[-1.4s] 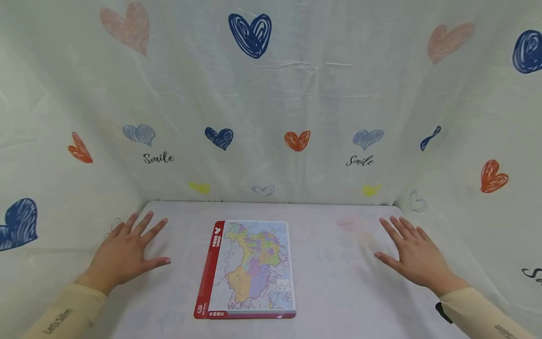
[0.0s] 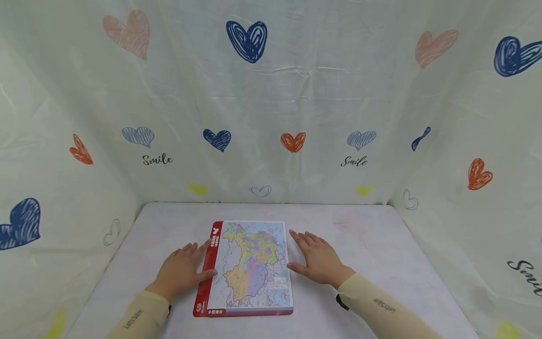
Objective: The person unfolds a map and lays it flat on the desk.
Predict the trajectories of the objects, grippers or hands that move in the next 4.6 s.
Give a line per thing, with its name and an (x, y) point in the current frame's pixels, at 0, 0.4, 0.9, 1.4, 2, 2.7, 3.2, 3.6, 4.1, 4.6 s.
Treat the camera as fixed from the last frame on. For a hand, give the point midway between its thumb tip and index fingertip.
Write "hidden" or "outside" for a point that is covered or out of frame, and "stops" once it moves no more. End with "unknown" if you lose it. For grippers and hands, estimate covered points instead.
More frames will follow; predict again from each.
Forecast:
right hand: (287, 251) (278, 259) (273, 263) (275, 261) (278, 257) (276, 256) (276, 256) (276, 254) (278, 252) (284, 247)

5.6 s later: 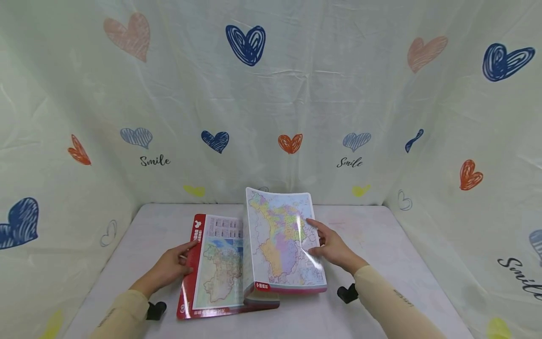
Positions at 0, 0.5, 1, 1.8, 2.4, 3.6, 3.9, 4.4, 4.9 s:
laminated folding map with red border: (252, 256) (260, 252) (267, 250) (271, 251) (271, 253) (273, 258) stops
left hand: (190, 259) (184, 258) (178, 258) (171, 258) (164, 255) (155, 256) stops
right hand: (306, 237) (319, 234) (331, 233) (345, 230) (354, 232) (371, 241) (371, 244) (371, 247) (370, 251)

